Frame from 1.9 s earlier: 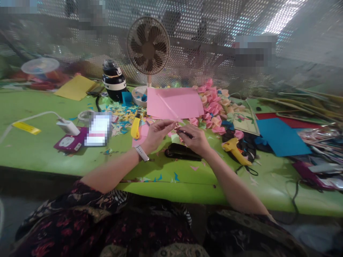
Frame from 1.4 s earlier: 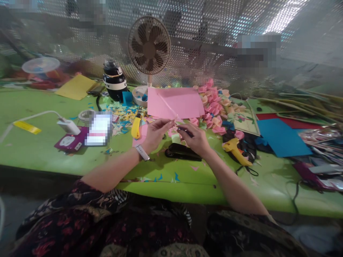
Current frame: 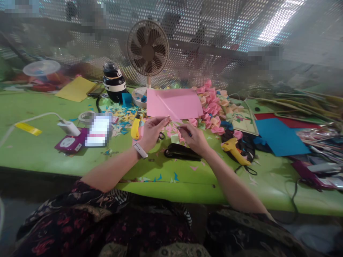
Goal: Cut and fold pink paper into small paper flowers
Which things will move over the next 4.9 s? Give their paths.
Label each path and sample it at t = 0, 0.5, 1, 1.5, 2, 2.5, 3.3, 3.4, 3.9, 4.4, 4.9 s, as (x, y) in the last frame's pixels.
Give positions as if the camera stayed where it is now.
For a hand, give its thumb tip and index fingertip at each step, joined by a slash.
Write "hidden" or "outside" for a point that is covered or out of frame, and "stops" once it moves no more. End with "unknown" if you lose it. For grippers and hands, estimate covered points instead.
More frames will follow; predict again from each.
tiny pink paper piece: (170, 120) (177, 125) (178, 128) (178, 128) (178, 128) (173, 124) (176, 125) (176, 126) stops
left hand: (169, 119)/(168, 118) (177, 128)/(177, 127) (179, 132)/(179, 130) (178, 128)/(178, 129) (176, 129)/(177, 127) (173, 125)/(171, 124) (174, 126)/(174, 123) (175, 127)/(174, 124) (179, 128)/(175, 127) (176, 127)/(177, 128) (176, 129)/(176, 127)
right hand: (179, 130)/(178, 129) (181, 131)/(178, 125) (182, 132)/(176, 128) (179, 133)/(175, 131) (180, 133)/(176, 130) (188, 130)/(189, 129) (182, 128)/(178, 125) (181, 129)/(176, 125) (180, 130)/(176, 130) (178, 132)/(174, 130) (177, 131)/(174, 129)

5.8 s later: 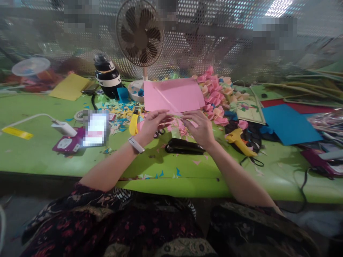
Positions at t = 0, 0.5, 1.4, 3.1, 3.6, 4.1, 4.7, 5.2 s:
pink paper square: (143, 126) (143, 126) (143, 126) (143, 126) (143, 122) (156, 126) (178, 135) (174, 138)
left hand: (166, 114)/(168, 112) (170, 125)/(171, 124) (161, 112)/(162, 111) (142, 127)/(138, 131) (145, 122)/(136, 126) unknown
right hand: (182, 120)/(179, 120) (192, 113)/(191, 114) (187, 122)/(185, 123) (199, 120)/(197, 120) (197, 131)/(196, 129) (202, 123)/(200, 126) (186, 128)/(189, 132) (176, 133)/(181, 135)

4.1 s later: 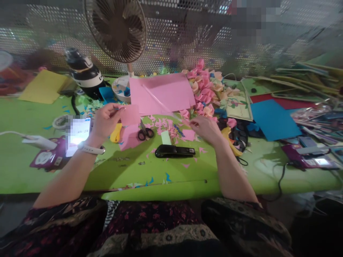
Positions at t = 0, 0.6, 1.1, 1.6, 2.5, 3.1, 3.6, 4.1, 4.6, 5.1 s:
pink paper square: (144, 132) (166, 143) (161, 145) (159, 138) (156, 134) (160, 138) (159, 139) (159, 139) (159, 136) (159, 136)
right hand: (192, 124)/(190, 127) (172, 137)/(176, 139) (163, 142)/(169, 142) (163, 138)/(170, 140) (192, 128)/(197, 130) (161, 149)/(158, 150) (165, 138)/(166, 141) (164, 139)/(166, 140) (164, 136)/(172, 135) (161, 140)/(167, 142)

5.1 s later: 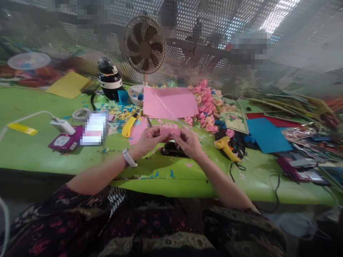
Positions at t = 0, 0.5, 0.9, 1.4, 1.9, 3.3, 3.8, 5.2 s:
left hand: (171, 135)/(170, 133) (171, 137)/(168, 131) (169, 135)/(164, 126) (162, 124)/(159, 118) (165, 127)/(163, 129) (171, 138)/(170, 138) (172, 139)/(171, 139) (172, 137)/(169, 137)

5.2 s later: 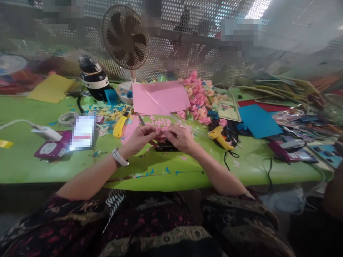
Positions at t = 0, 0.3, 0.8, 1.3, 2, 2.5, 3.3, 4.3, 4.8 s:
pink paper square: (163, 133) (151, 119) (147, 118) (130, 103) (125, 101) (130, 106) (136, 111) (152, 122) (155, 120)
black-handled scissors: (143, 124) (143, 124) (143, 124) (143, 124) (133, 129) (131, 129) (136, 130) (155, 110) (162, 110)
left hand: (163, 132)/(161, 133) (154, 119)/(149, 120) (150, 118)/(146, 118) (133, 105)/(130, 107) (127, 102)/(126, 104) (133, 104)/(132, 107) (135, 106)/(137, 110) (154, 120)/(153, 122) (155, 122)/(153, 125)
right hand: (163, 131)/(171, 139) (185, 113)/(186, 120) (191, 116)/(192, 118) unknown

